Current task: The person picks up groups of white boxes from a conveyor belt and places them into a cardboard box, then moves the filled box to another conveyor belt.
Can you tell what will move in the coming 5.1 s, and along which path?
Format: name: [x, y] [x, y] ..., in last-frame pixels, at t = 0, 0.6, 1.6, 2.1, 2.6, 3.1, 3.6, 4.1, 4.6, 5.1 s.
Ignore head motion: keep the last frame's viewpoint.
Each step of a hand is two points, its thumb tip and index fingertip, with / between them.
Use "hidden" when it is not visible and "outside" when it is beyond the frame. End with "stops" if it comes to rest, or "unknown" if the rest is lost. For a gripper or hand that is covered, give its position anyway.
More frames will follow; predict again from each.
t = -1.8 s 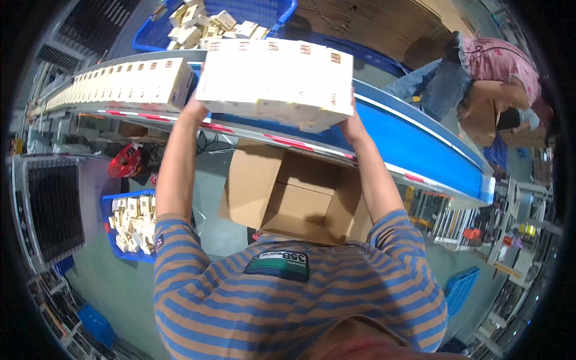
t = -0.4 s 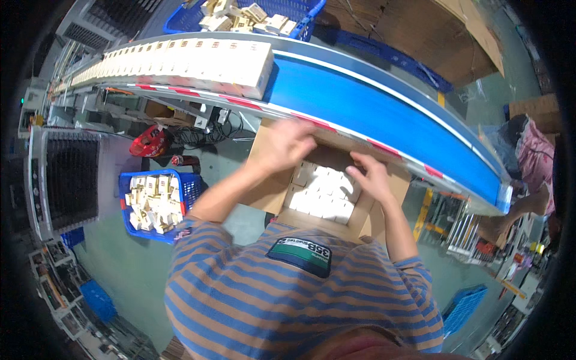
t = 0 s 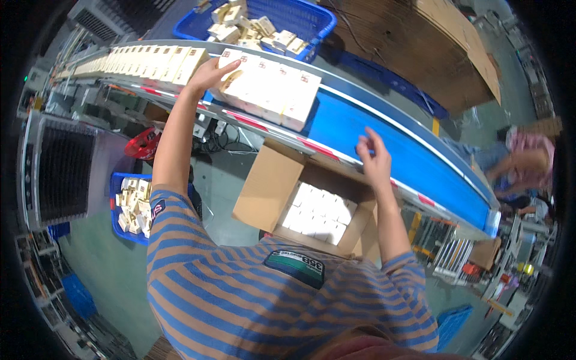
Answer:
row of white boxes: [268, 87] [382, 177] [334, 189] [329, 194] [324, 181] stops
double stack of white boxes: [171, 65] [171, 65] [171, 65] [171, 65] [171, 65] [267, 79] [286, 64] [217, 70] [350, 103] [308, 220]
left hand: [238, 66]/[227, 65] [343, 173]/[333, 127] [318, 216]/[328, 183] [327, 194]/[321, 180] [311, 202]/[314, 187] [227, 68]/[210, 56] [237, 52]/[237, 48] [162, 39]/[178, 49] [278, 61]/[297, 66] [277, 185]/[270, 179]
right hand: [355, 144]/[365, 130] [405, 203]/[433, 179] [323, 236]/[338, 203] [332, 196]/[343, 186] [313, 210]/[329, 189] [304, 118]/[315, 101] [317, 82]/[325, 77] [260, 66]/[266, 67] [403, 121]/[401, 112] [353, 219]/[356, 221]

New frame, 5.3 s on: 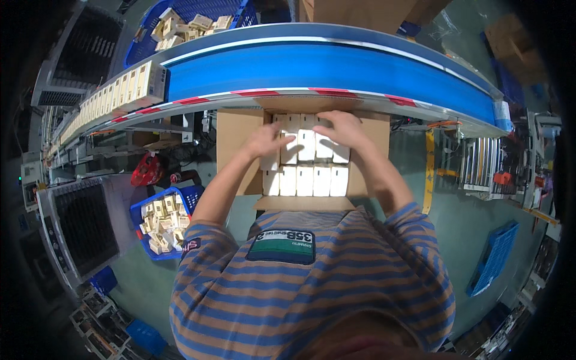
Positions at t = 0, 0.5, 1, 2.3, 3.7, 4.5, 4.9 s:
row of white boxes: [133, 86] [133, 86] [167, 76] [313, 130] [311, 138] [309, 130] [310, 128]
left hand: [291, 138]/[278, 127] [292, 128]/[284, 124] [147, 71]/[138, 80] [297, 141]/[283, 111] [279, 157]/[270, 129] [281, 135]/[270, 132] [279, 130]/[278, 130]
right hand: [315, 130]/[321, 115] [309, 148]/[312, 134] [293, 81]/[296, 70] [321, 134]/[328, 116] [343, 130]/[342, 119] [347, 119]/[344, 110] [348, 120]/[345, 111]

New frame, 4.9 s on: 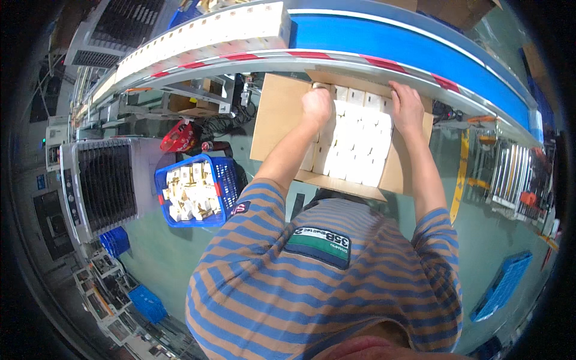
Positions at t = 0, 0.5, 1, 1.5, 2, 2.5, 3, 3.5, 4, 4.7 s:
brown cardboard box: [347, 135] [345, 135] [341, 138] [344, 134] [313, 128] [346, 123] [371, 121] [452, 189] [515, 233] [552, 180]
left hand: [322, 100]/[321, 101] [317, 97]/[316, 100] [341, 132]/[331, 114] [356, 138]/[345, 106] [285, 117]/[256, 106] [367, 127]/[368, 108] [334, 115]/[329, 105] [389, 115]/[379, 125] [485, 175]/[477, 183] [510, 149]/[504, 144]
right hand: [392, 93]/[390, 83] [393, 92]/[390, 82] [397, 89]/[394, 79] [413, 124]/[414, 118] [346, 104]/[357, 85] [420, 143]/[411, 137] [407, 134]/[419, 134] [448, 195]/[435, 191] [501, 244]/[493, 243] [526, 153]/[526, 157]

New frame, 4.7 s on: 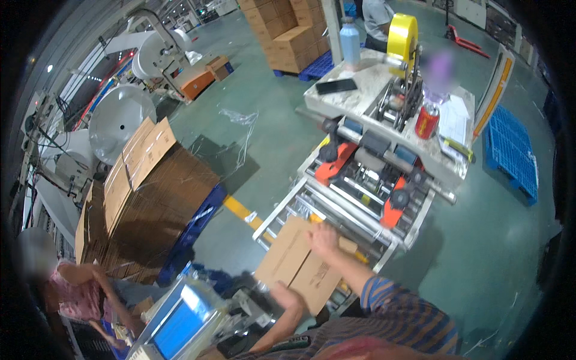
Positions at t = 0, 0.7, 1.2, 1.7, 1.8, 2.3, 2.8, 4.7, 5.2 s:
brown cardboard box: [304, 265] [339, 193] [359, 297] hidden hidden hidden hidden hidden hidden
left hand: [277, 282]/[276, 280] [353, 234]/[344, 234] outside outside outside outside unknown
right hand: [306, 234]/[316, 228] [356, 174]/[359, 157] outside unknown

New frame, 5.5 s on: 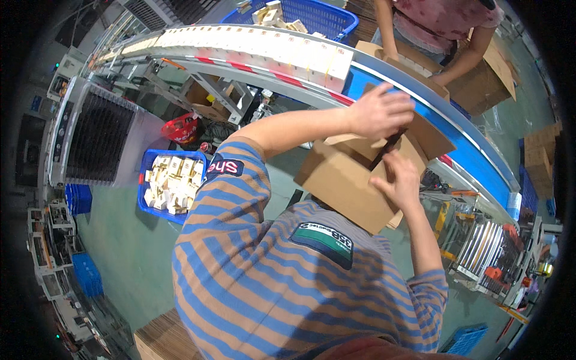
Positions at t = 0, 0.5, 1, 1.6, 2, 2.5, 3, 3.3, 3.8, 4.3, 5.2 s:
brown cardboard box: [369, 166] [355, 165] [390, 204] [347, 171] [359, 177] [347, 162] stops
left hand: [394, 132]/[409, 116] [359, 158]/[363, 128] [349, 179]/[353, 179] [324, 227]/[325, 223] [344, 198]/[343, 176] [322, 157]/[303, 135] [312, 153]/[297, 133] stops
right hand: [372, 187]/[386, 166] [369, 171]/[380, 150] [460, 212]/[449, 206] [392, 199]/[380, 201] [392, 183]/[405, 172] [389, 186]/[402, 187] [375, 177]/[382, 170] [377, 175]/[391, 164] stops

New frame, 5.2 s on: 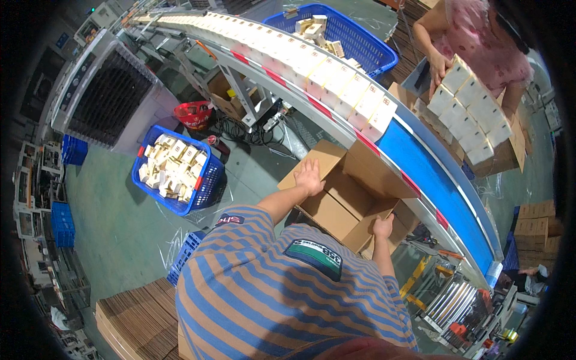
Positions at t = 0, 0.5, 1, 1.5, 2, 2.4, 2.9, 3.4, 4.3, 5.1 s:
double stack of white boxes: [356, 99] [356, 99] [356, 99] [392, 137] [416, 122] [346, 96] [402, 148] [336, 217] [342, 212] [342, 212]
row of white boxes: hidden hidden hidden hidden hidden [295, 66] [295, 66] [295, 66] [336, 105] [346, 199]
left hand: [323, 183]/[314, 159] [324, 183]/[315, 160] [318, 184]/[310, 158] [379, 123]/[369, 96] [399, 100]/[389, 87] [323, 45]/[323, 61] [353, 100]/[360, 109] [335, 183]/[329, 180] [333, 75]/[317, 62] [344, 186]/[344, 154]
right hand: [376, 217]/[389, 213] [377, 217]/[388, 215] [373, 215]/[385, 213] [419, 168]/[433, 161] [445, 147]/[445, 141] [398, 114]/[392, 114] [453, 187]/[441, 172] [374, 209]/[374, 214] [396, 151]/[405, 145] [364, 213]/[385, 206]

